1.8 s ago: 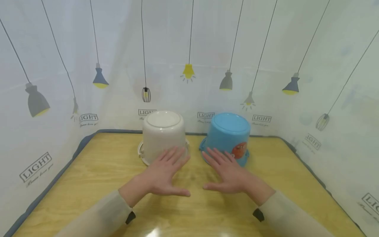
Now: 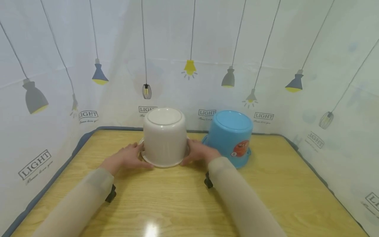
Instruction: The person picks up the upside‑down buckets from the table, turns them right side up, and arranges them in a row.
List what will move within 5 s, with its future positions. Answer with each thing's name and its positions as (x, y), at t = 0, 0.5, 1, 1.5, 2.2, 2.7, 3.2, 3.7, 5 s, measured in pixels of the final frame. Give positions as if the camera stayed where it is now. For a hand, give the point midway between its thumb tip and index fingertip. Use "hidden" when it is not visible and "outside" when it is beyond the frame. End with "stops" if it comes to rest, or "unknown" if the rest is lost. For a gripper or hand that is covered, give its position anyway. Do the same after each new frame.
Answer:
white plastic bucket: (165, 137) (164, 137) (159, 134) (158, 130) (157, 124) (157, 120) (158, 116) (160, 115) (162, 129)
left hand: (152, 151) (152, 152) (146, 149) (143, 146) (141, 143) (140, 139) (138, 135) (138, 132) (139, 131)
right hand: (182, 149) (181, 149) (177, 147) (179, 143) (181, 139) (182, 137) (184, 133) (188, 130) (190, 126)

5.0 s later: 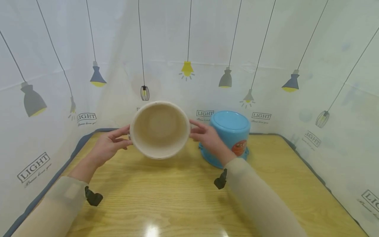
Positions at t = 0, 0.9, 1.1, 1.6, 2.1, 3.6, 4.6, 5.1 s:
left hand: (137, 132) (136, 122) (135, 121) (136, 118) (135, 120) (155, 126) (206, 157) (206, 154)
right hand: (188, 126) (191, 124) (191, 120) (188, 118) (187, 118) (197, 142) (231, 160) (245, 157)

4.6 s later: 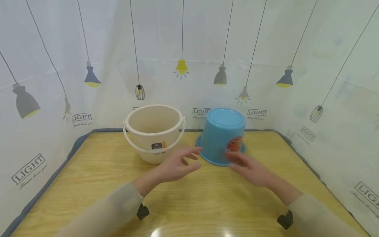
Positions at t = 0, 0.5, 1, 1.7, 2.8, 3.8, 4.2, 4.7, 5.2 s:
blue plastic bucket: (223, 137) (223, 137) (222, 137) (221, 136) (222, 132) (226, 120) (229, 120) (231, 127) (232, 130)
left hand: (202, 155) (202, 151) (205, 149) (203, 149) (204, 143) (204, 133) (206, 130) (206, 128) (206, 125)
right hand: (226, 157) (241, 154) (239, 152) (235, 151) (238, 147) (245, 139) (250, 136) (256, 130) (255, 128)

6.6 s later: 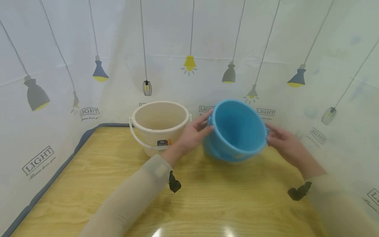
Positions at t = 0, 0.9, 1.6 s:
right hand: (260, 129) (258, 116) (257, 117)

